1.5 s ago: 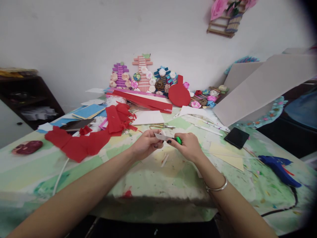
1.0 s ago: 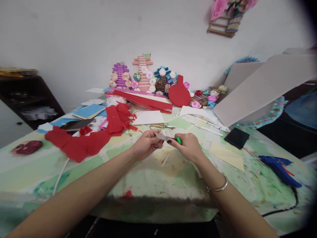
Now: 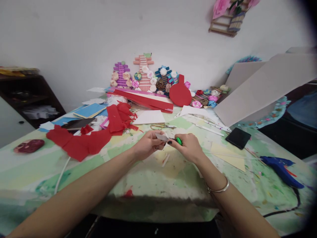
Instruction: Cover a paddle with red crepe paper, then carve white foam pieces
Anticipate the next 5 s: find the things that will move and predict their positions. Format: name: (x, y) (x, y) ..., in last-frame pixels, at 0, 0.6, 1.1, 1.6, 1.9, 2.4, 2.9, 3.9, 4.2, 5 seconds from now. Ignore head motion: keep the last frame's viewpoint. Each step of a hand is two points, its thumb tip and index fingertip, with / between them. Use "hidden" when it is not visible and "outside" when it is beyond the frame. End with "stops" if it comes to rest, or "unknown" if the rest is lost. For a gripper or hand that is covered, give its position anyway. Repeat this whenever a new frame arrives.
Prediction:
green utility knife: (177, 140) (178, 140) (178, 141) (178, 141) (178, 141) (178, 141) (180, 140) (186, 131) (186, 131) (191, 126)
left hand: (169, 141)/(165, 142) (168, 140)/(165, 141) (169, 143)/(165, 143) (168, 143)/(164, 143) (167, 143)/(164, 142) (168, 144)/(164, 144) (166, 141)/(164, 141) (168, 136)/(168, 138) (168, 136)/(168, 136) (173, 142)/(172, 145)
right hand: (167, 140)/(178, 147) (168, 139)/(179, 147) (167, 140)/(179, 148) (167, 141)/(179, 148) (168, 140)/(179, 147) (167, 141)/(179, 148) (169, 139)/(181, 146) (177, 128)/(184, 140) (179, 133)/(181, 135) (185, 128)/(185, 118)

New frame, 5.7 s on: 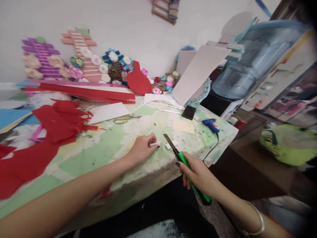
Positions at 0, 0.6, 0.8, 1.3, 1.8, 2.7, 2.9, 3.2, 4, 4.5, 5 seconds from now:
green utility knife: (184, 162) (175, 167) (175, 168) (173, 168) (173, 169) (172, 168) (172, 168) (173, 170) (176, 178) (175, 173) (173, 169)
small white foam piece: (156, 144) (157, 147) (158, 148) (159, 151) (159, 151) (160, 151) (160, 151) (161, 151) (166, 157) stops
left hand: (158, 145)/(155, 145) (155, 148)/(156, 149) (156, 151)/(157, 152) (157, 154)/(157, 156) (157, 153)/(158, 156) (157, 153)/(157, 157) (157, 153)/(157, 157) (157, 153)/(157, 156) (162, 161)/(165, 161) stops
right hand: (178, 163)/(176, 161) (172, 168)/(167, 148) (173, 168)/(167, 148) (171, 169)/(167, 148) (172, 172)/(168, 151) (172, 173)/(167, 153) (173, 175)/(168, 154) (175, 178)/(169, 156) (180, 191)/(174, 167) (178, 185)/(172, 164) (178, 181)/(171, 160)

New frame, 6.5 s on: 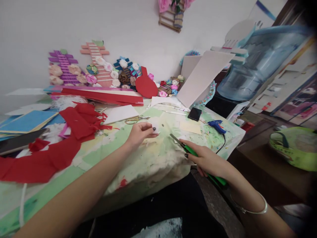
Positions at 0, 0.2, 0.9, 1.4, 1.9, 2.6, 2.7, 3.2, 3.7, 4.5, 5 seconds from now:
green utility knife: (192, 153) (196, 149) (184, 141) (176, 147) (180, 153) (176, 155) (176, 155) (180, 153) (183, 140) (155, 127) (155, 127)
small white foam piece: (156, 128) (155, 127) (157, 130) (159, 137) (163, 142) (164, 143) (164, 143) (164, 142) (155, 130) (130, 114) (138, 119)
gold-handled scissors: (135, 120) (135, 120) (135, 120) (135, 120) (135, 120) (135, 120) (135, 120) (135, 120) (135, 120) (142, 118) (146, 124)
left hand: (158, 129)/(155, 129) (156, 127)/(154, 127) (157, 130)/(156, 128) (161, 138)/(161, 134) (163, 144)/(164, 146) (164, 145)/(164, 147) (164, 145)/(163, 147) (167, 146)/(164, 146) (157, 133)/(157, 134) (130, 113)/(133, 113) (138, 119)/(137, 117)
right hand: (189, 155)/(181, 140) (191, 150)/(185, 137) (178, 144)/(178, 140) (175, 149)/(174, 143) (177, 160)/(176, 144) (175, 162)/(171, 144) (175, 162)/(172, 144) (178, 160)/(175, 142) (181, 144)/(180, 132) (129, 123)/(128, 122) unknown

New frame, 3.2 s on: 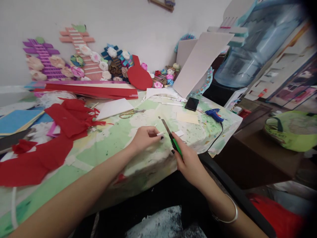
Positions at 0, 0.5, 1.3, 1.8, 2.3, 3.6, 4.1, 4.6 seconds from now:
green utility knife: (175, 143) (178, 130) (147, 117) stops
small white foam piece: (160, 134) (151, 122) (122, 107) (130, 111) (130, 111) (138, 115) (139, 115) (142, 118)
gold-handled scissors: (130, 113) (130, 113) (137, 111) (140, 117) (144, 122) (150, 126) (152, 127) (154, 124)
left hand: (164, 137)/(161, 138) (153, 125)/(153, 127) (121, 105)/(126, 105) (131, 111)/(129, 109) (133, 113)/(128, 109) (142, 116)/(139, 117) (143, 116)/(140, 118) (145, 122)/(143, 117)
right hand: (175, 151)/(171, 133) (178, 135)/(177, 123) (123, 117)/(122, 116) unknown

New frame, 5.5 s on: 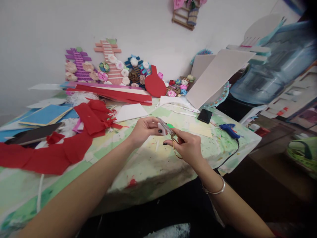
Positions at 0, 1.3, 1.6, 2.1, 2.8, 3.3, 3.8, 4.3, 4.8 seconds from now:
green utility knife: (170, 126) (170, 126) (170, 126) (170, 126) (170, 126) (170, 127) (171, 128) (179, 116) (206, 107)
small white foam piece: (162, 129) (159, 124) (154, 122) (156, 123) (147, 124) stops
gold-handled scissors: (172, 134) (176, 138) (180, 137) (180, 136) (176, 121) (179, 124) stops
white foam rectangle: hidden hidden hidden hidden (189, 148) (189, 148) (189, 148) (187, 143) (185, 138)
left hand: (165, 132)/(164, 126) (160, 124)/(155, 122) (156, 123)/(154, 119) (157, 123)/(155, 122) (147, 126)/(145, 124) (145, 127)/(147, 117) (140, 127)/(147, 125) (140, 126)/(147, 122) (147, 128)/(148, 121)
right hand: (165, 142)/(170, 129) (171, 141)/(174, 140) (176, 141)/(178, 138) (179, 139)/(180, 135) (179, 123)/(177, 119) (170, 129)/(172, 127) (174, 131)/(175, 131) (180, 121)/(180, 118) (204, 110)/(204, 104)

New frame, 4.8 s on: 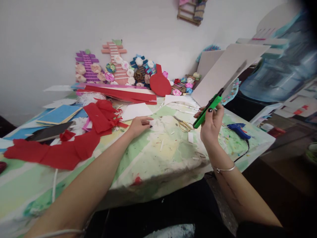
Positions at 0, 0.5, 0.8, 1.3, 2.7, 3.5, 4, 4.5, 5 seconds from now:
green utility knife: (213, 106) (208, 140) (214, 144) (192, 135) (203, 166) (201, 169) (200, 169) stops
small white foam piece: (153, 123) (156, 118) (158, 118) (170, 135) (174, 141) (180, 147) stops
left hand: (152, 127)/(153, 120) (157, 121)/(156, 113) (160, 121)/(159, 112) (170, 138)/(171, 131) (174, 142)/(174, 141) (178, 150)/(178, 150) stops
right hand: (211, 109)/(211, 103) (200, 144)/(201, 142) (206, 148)/(206, 145) (181, 142)/(182, 139) (200, 179)/(197, 153) (197, 181)/(191, 157) stops

